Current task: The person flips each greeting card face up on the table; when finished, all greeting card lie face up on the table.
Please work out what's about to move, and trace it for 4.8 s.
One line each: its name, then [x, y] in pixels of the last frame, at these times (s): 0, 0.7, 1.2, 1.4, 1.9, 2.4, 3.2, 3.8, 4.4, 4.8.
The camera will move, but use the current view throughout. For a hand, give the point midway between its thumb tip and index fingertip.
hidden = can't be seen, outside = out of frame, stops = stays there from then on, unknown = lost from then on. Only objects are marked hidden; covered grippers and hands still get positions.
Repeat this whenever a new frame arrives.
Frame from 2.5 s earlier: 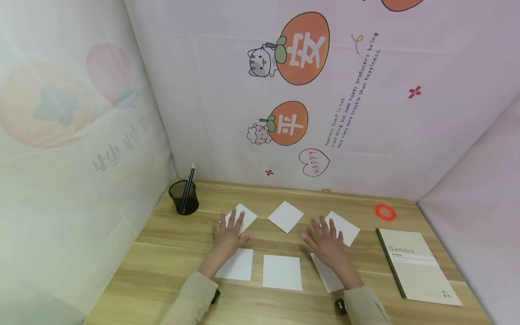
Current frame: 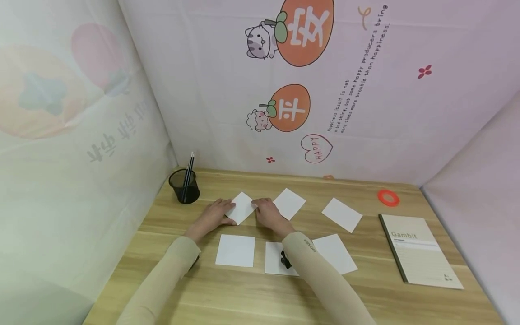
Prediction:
white birthday card with red characters: [241, 208] [240, 206] [240, 207] [239, 206] [238, 202] [238, 202] [241, 200] [241, 197] [239, 200] [239, 201]
left hand: [240, 214] [236, 213] [232, 210] [230, 208] [229, 204] [231, 205] [233, 202] [236, 207] stops
right hand: [260, 206] [260, 210] [257, 209] [257, 208] [257, 202] [258, 199] [262, 194] [257, 196] [255, 203] [251, 208]

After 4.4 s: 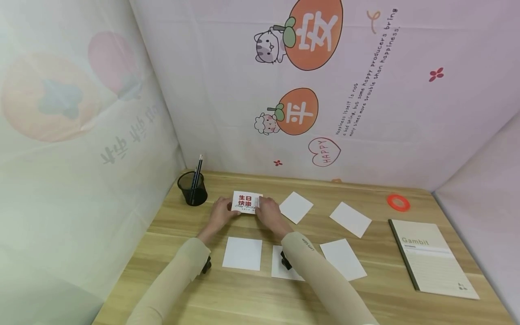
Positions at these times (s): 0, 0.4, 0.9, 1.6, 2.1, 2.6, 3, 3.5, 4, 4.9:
left hand: [243, 207] [243, 209] [242, 209] [253, 209] [278, 210] [290, 210] [293, 211] [295, 212] [295, 213] [296, 217]
right hand: [262, 205] [259, 211] [260, 210] [278, 200] [298, 197] [310, 199] [313, 201] [314, 203] [314, 204] [318, 210]

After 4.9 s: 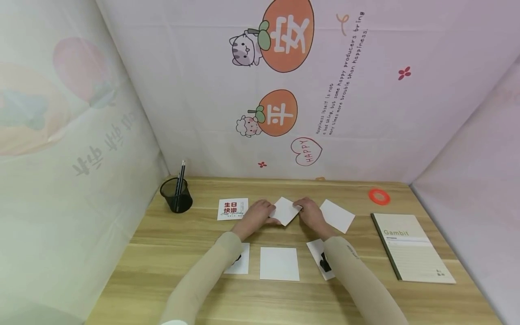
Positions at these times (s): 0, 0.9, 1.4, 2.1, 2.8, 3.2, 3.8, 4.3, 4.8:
dark floral greeting card: [284, 211] [285, 209] [286, 205] stops
left hand: [282, 217] [275, 214] [275, 210] [275, 207] [277, 208] [276, 206] [276, 203] [280, 207] [279, 210]
right hand: [303, 209] [304, 210] [303, 204] [305, 198] [306, 196] [306, 196] [307, 194] [306, 194] [302, 199]

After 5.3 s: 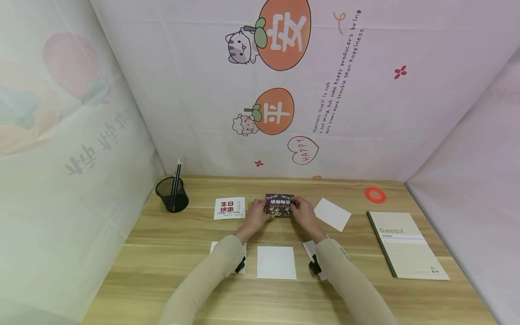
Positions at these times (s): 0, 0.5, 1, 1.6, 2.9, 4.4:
left hand: [275, 209] [276, 211] [276, 211] [288, 207] [323, 212] [328, 216]
right hand: [297, 202] [298, 203] [302, 199] [318, 198] [351, 210] [355, 215]

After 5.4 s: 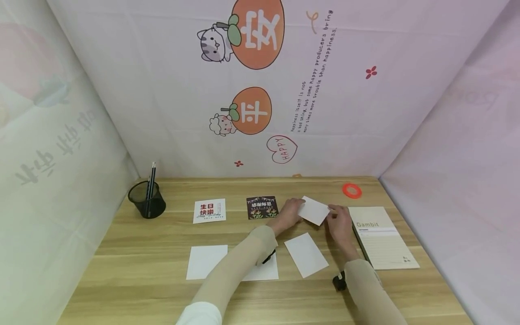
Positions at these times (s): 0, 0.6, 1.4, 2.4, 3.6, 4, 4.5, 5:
peach greeting card: [314, 210] [313, 209] [314, 205] [315, 205] [315, 200] [314, 201] [312, 203] [312, 206]

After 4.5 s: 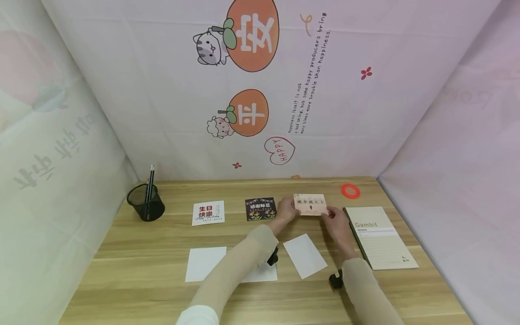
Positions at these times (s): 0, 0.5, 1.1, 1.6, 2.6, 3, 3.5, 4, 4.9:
left hand: [305, 210] [306, 214] [305, 212] [303, 209] [304, 259] [306, 266] [309, 269] [308, 266] [311, 269]
right hand: [331, 211] [332, 213] [332, 217] [333, 214] [321, 234] [314, 236] [309, 237] [310, 239] [323, 237]

